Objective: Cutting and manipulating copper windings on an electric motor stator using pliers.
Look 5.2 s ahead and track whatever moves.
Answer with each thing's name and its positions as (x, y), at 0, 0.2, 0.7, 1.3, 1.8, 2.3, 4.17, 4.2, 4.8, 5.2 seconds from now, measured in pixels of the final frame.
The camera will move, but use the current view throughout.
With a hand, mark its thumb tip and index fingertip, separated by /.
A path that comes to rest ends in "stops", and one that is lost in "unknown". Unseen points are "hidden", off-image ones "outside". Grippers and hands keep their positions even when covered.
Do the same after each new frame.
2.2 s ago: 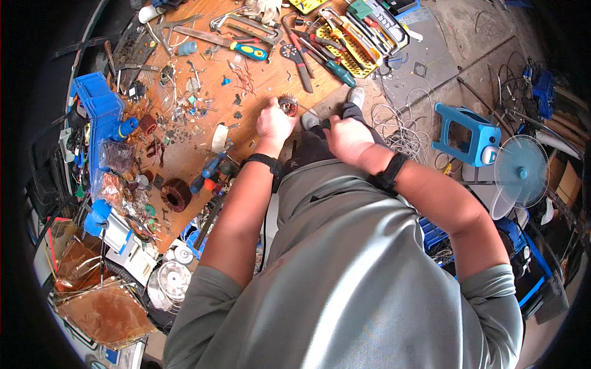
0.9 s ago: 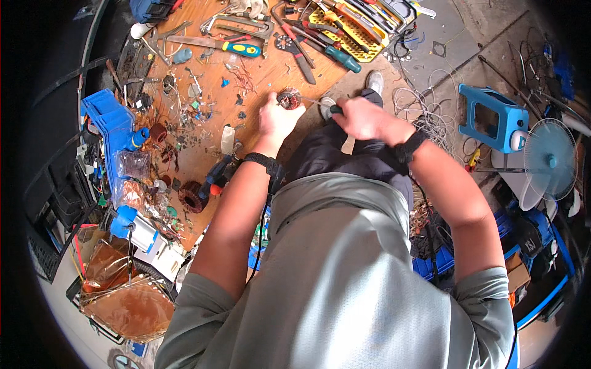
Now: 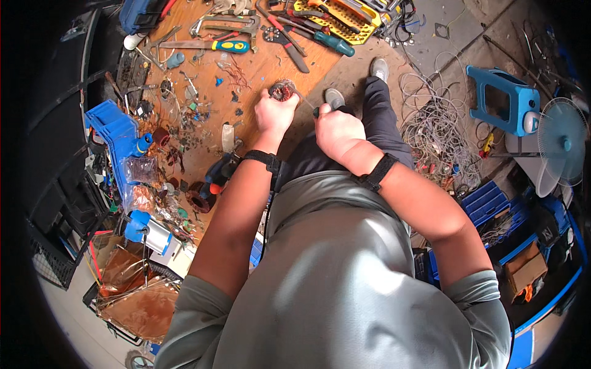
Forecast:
green and black screwdriver: (317, 112) (320, 103) (317, 115) (326, 100) (329, 95) (317, 115) (318, 106) (318, 106) (319, 107) (318, 102)
left hand: (296, 94)/(273, 94) (293, 97)/(269, 95) (295, 99)/(271, 97) (295, 97)/(274, 97) (299, 97)/(270, 95) (297, 95)/(271, 96) (283, 86)/(274, 98) (283, 86)/(274, 98) (288, 88)/(273, 97) (301, 104)/(273, 99)
right hand: (326, 123)/(328, 119) (321, 114)/(329, 108) (318, 124)/(327, 119) (327, 107)/(337, 109) (330, 101)/(337, 102) (324, 126)/(327, 122) (312, 111)/(319, 119) (311, 111)/(319, 119) (310, 110)/(320, 118) (311, 107)/(321, 114)

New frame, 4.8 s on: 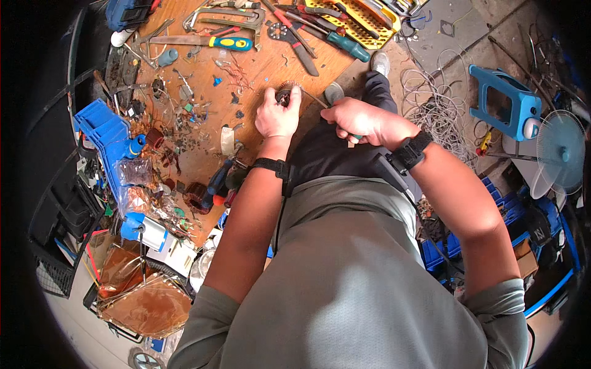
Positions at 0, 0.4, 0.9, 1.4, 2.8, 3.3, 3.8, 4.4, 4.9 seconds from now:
green and black screwdriver: (330, 113) (330, 107) (325, 109) (318, 116) (316, 109) (331, 117) (318, 109) (335, 117) (321, 104)
left hand: (295, 87)/(277, 95) (308, 105)/(277, 98) (308, 102)/(278, 97) (303, 100)/(278, 100) (301, 98)/(279, 100) (304, 97)/(274, 97) (306, 100)/(278, 100) (307, 99)/(280, 99) (313, 102)/(282, 97)
right hand: (321, 115)/(330, 125) (322, 112)/(332, 119) (317, 113)/(324, 123) (310, 118)/(315, 131) (307, 113)/(314, 132) (319, 108)/(325, 120) (313, 114)/(321, 130) (320, 109)/(330, 122) (317, 116)/(322, 126)

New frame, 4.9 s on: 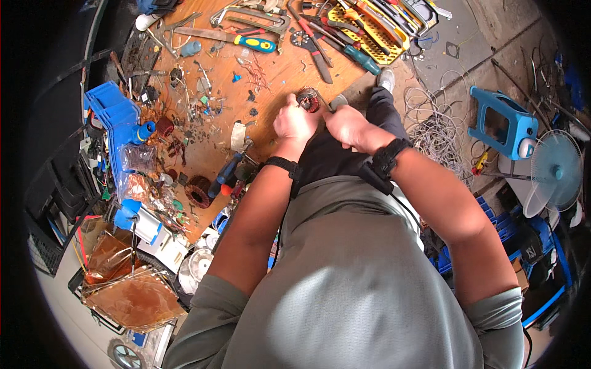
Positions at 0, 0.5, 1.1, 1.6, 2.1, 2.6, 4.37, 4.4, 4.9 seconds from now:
copper-wound stator coil: (308, 101) (329, 101) (317, 101) (317, 98) hidden hidden (318, 90) (320, 90) (316, 94)
green and black screwdriver: (331, 110) (361, 126) (364, 77) (356, 66) hidden hidden (362, 81) (369, 82) (354, 94)
left hand: (323, 108)/(294, 101) (342, 111)/(316, 99) (324, 113)/(304, 98) (331, 107)/(300, 96) (321, 102)/(306, 98) (327, 103)/(305, 95) (334, 94)/(305, 93) (334, 94)/(305, 93) (332, 99)/(301, 96)
right hand: (327, 120)/(330, 131) (354, 122)/(357, 134) (373, 82)/(373, 75) (334, 68)/(339, 66) (316, 111)/(314, 104) (321, 105)/(319, 98) (360, 85)/(372, 79) (369, 89)/(381, 85) (353, 100)/(362, 103)

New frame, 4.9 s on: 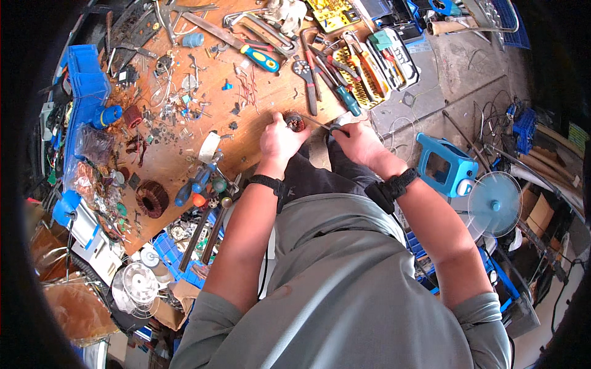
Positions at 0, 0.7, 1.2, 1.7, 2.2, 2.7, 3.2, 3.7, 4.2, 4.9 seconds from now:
copper-wound stator coil: (295, 122) (294, 124) (295, 123) (294, 122) (296, 123) (294, 122) (295, 121) (287, 127) (266, 134) (229, 137)
green and black screwdriver: (333, 129) (319, 130) (319, 129) (319, 128) (311, 127) (312, 125) (327, 127) (396, 101) (381, 60) (395, 46)
orange-handled cutting pliers: (365, 74) (365, 74) (365, 74) (365, 74) (365, 74) (365, 74) (365, 74) (365, 74) (365, 74) (394, 67)
left hand: (309, 129)/(279, 120) (309, 132)/(280, 125) (309, 129)/(280, 124) (310, 131)/(282, 125) (310, 130)/(283, 126) (308, 128)/(279, 123) (309, 129)/(279, 119) (295, 138)/(273, 127) (276, 138)/(263, 129) (185, 139)/(230, 97)
right hand: (333, 134)/(338, 138) (318, 141)/(326, 143) (314, 146)/(315, 146) (317, 142)/(322, 142) (313, 143)/(317, 144) (319, 144)/(320, 142) (330, 136)/(338, 145) (395, 111)/(396, 96) (361, 87)/(363, 66) (390, 81)/(381, 73)

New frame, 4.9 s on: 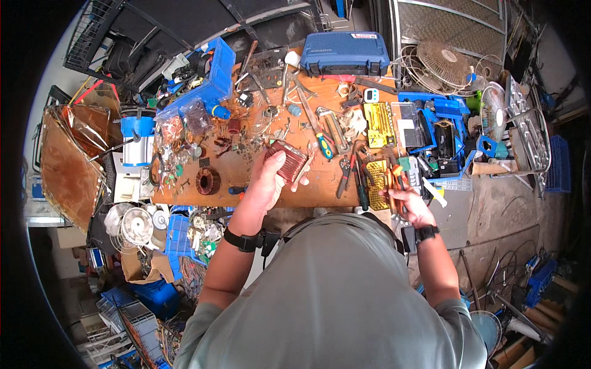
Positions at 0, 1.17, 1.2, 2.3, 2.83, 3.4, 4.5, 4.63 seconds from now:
copper-wound stator coil: (288, 161) (300, 152) (299, 151) (286, 146) (288, 146) (298, 142) (315, 148) (310, 149)
orange-handled cutting pliers: (397, 183) (380, 183) (378, 182) (357, 177) (357, 175) (356, 169) (363, 156) (375, 158)
left hand: (277, 151)/(296, 151) (292, 139)/(306, 142) (292, 137)/(305, 140) (290, 137)/(284, 138) (295, 134)/(287, 137) (299, 129)/(295, 134) (304, 127)/(318, 143) (295, 130)/(312, 143)
right hand: (391, 191)/(389, 184) (378, 211)/(370, 189) (379, 210)/(370, 189) (375, 204)/(361, 154) (382, 207)/(366, 158) (376, 204)/(360, 157) (381, 175)/(380, 154) (378, 181)/(375, 160)

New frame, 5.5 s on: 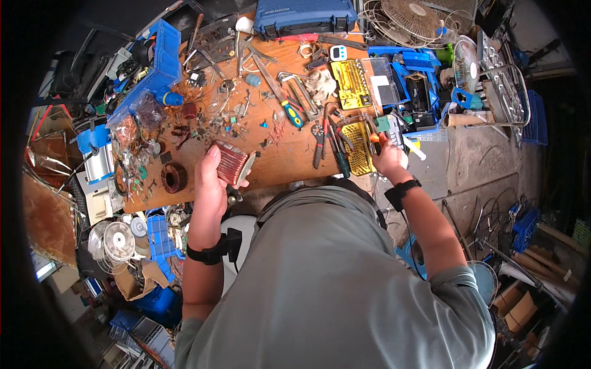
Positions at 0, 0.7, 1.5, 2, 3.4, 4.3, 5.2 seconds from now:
copper-wound stator coil: (232, 164) (237, 187) (262, 175) (273, 179) (292, 215) (286, 197) (293, 163)
red-handled needle-nose pliers: (343, 138) (341, 129) (334, 145) (328, 156) (339, 183) (347, 175) (367, 196)
left hand: (212, 146)/(235, 151) (224, 173)/(238, 171) (237, 146)/(270, 155) (251, 152)/(287, 164) (305, 229)/(293, 205) (301, 217)/(282, 191) (300, 171)/(284, 157)
right hand: (374, 155)/(387, 143) (336, 140)/(347, 142) (350, 172)/(339, 152) (334, 166)/(343, 151) (352, 188)/(346, 176) (370, 180)/(356, 165) (367, 217)/(360, 210)

